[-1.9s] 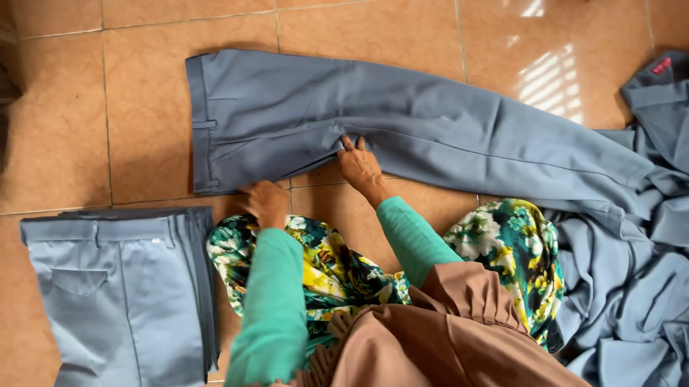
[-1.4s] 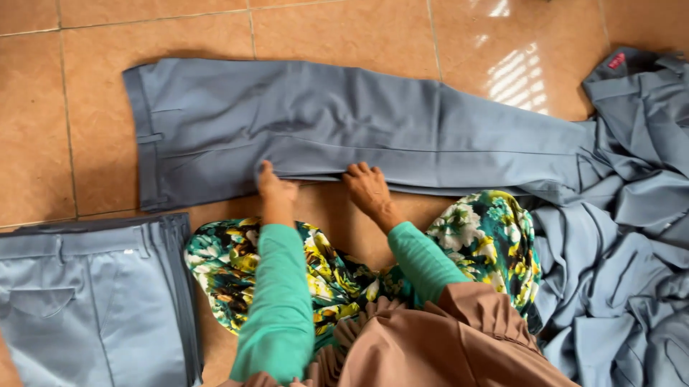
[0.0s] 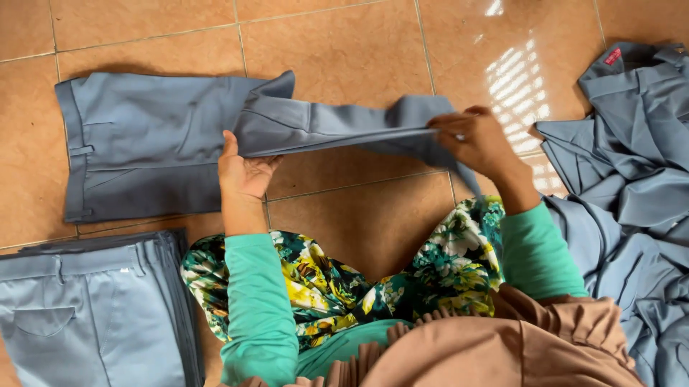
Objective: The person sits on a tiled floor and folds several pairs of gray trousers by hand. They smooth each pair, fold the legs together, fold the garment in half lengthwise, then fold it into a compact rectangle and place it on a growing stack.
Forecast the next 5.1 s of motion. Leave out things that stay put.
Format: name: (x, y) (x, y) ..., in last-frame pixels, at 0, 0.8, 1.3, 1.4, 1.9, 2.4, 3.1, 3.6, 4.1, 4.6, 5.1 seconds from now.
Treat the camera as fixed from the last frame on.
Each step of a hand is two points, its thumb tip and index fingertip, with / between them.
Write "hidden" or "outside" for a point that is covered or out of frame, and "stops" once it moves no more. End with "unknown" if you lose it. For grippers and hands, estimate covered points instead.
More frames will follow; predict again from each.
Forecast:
gray-blue trousers: (253, 129) (259, 139) (245, 126) (232, 112) (279, 139) (294, 139) (292, 138) (327, 138) (283, 144) stops
left hand: (223, 126)/(261, 128) (220, 140)/(244, 134) (198, 123)/(226, 116) (182, 104)/(210, 97) (300, 177)/(315, 195) (382, 184)/(379, 163) (383, 186)/(383, 167) (417, 208)/(423, 173) (312, 173)/(292, 157) (311, 177)/(295, 161) (318, 138)/(310, 119)
right hand: (437, 136)/(438, 138) (406, 203)/(412, 201) (435, 138)/(434, 141) (457, 99)/(451, 99) (491, 162)/(481, 165) (490, 139)/(506, 127) (494, 128)/(514, 129) (551, 83)/(602, 29) (330, 151)/(338, 112) (416, 152)/(419, 134) (409, 126)/(420, 107)

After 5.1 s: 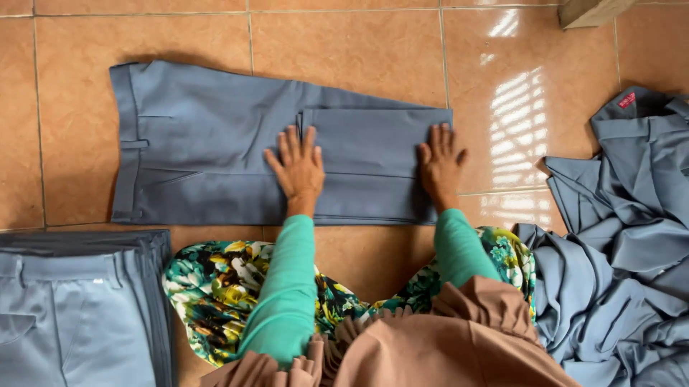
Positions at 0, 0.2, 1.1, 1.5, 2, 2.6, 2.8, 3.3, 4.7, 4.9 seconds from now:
gray-blue trousers: (282, 151) (278, 154) (283, 157) (307, 165) (336, 174) (349, 173) (353, 173) (348, 175) (359, 173) (354, 169)
left hand: (323, 149)/(316, 128) (365, 142)/(357, 119) (321, 184)/(311, 163) (346, 201)/(331, 181) (382, 233)/(384, 216) (336, 212)/(333, 211) (291, 192)/(276, 183) (336, 195)/(330, 171) (325, 128)/(319, 104) (353, 162)/(347, 136)
right hand: (418, 146)/(432, 127) (394, 139)/(405, 117) (434, 173)/(457, 156) (461, 188)/(462, 171) (324, 171)/(342, 133) (383, 201)/(387, 173) (383, 201)/(390, 171) (363, 188)/(366, 165) (410, 126)/(425, 107) (377, 146)/(389, 124)

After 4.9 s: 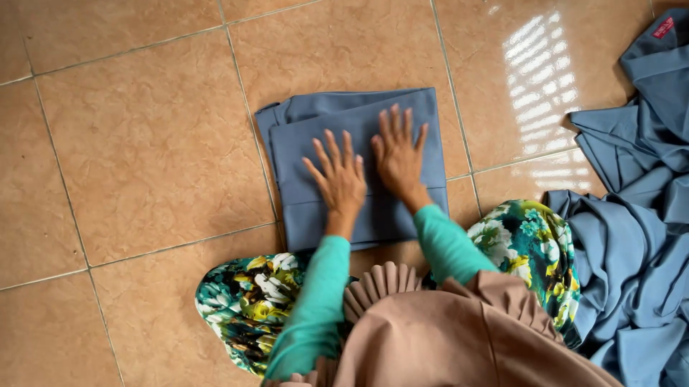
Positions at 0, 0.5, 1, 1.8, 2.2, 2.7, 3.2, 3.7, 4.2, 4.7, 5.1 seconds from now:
gray-blue trousers: (357, 167) (355, 174) (369, 177) (319, 192) (338, 173) (341, 172) (341, 170) (342, 170) (345, 190) (347, 182) (119, 284)
left hand: (355, 160)/(344, 135) (299, 205)/(275, 191) (316, 212)/(294, 205) (347, 188)/(299, 159) (386, 226)/(373, 201) (345, 178)/(336, 155) (308, 174)/(301, 157) (393, 240)/(396, 246) (379, 254)/(373, 255) (329, 266)/(323, 246) (114, 379)/(117, 350)
right hand: (377, 138)/(385, 113) (394, 172)/(403, 146) (372, 251)/(386, 199) (388, 227)/(385, 207) (397, 210)/(405, 196) (373, 170)/(380, 144) (374, 169)/(382, 143) (400, 210)/(425, 177) (393, 156)/(406, 153) (407, 109)/(410, 100) (101, 183)/(101, 155)

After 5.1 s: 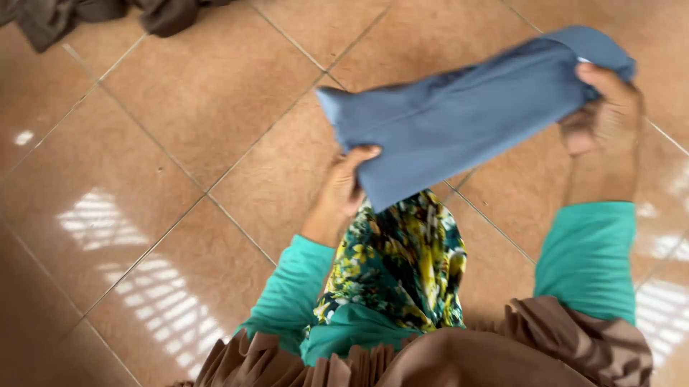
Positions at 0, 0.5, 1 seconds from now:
gray-blue trousers: (468, 118) (290, 149) (293, 146)
left hand: (379, 154)/(378, 141) (275, 208)/(253, 199) (274, 210)/(236, 200)
right hand: (578, 71)/(591, 58) (360, 144)/(377, 133) (371, 152)/(387, 136)

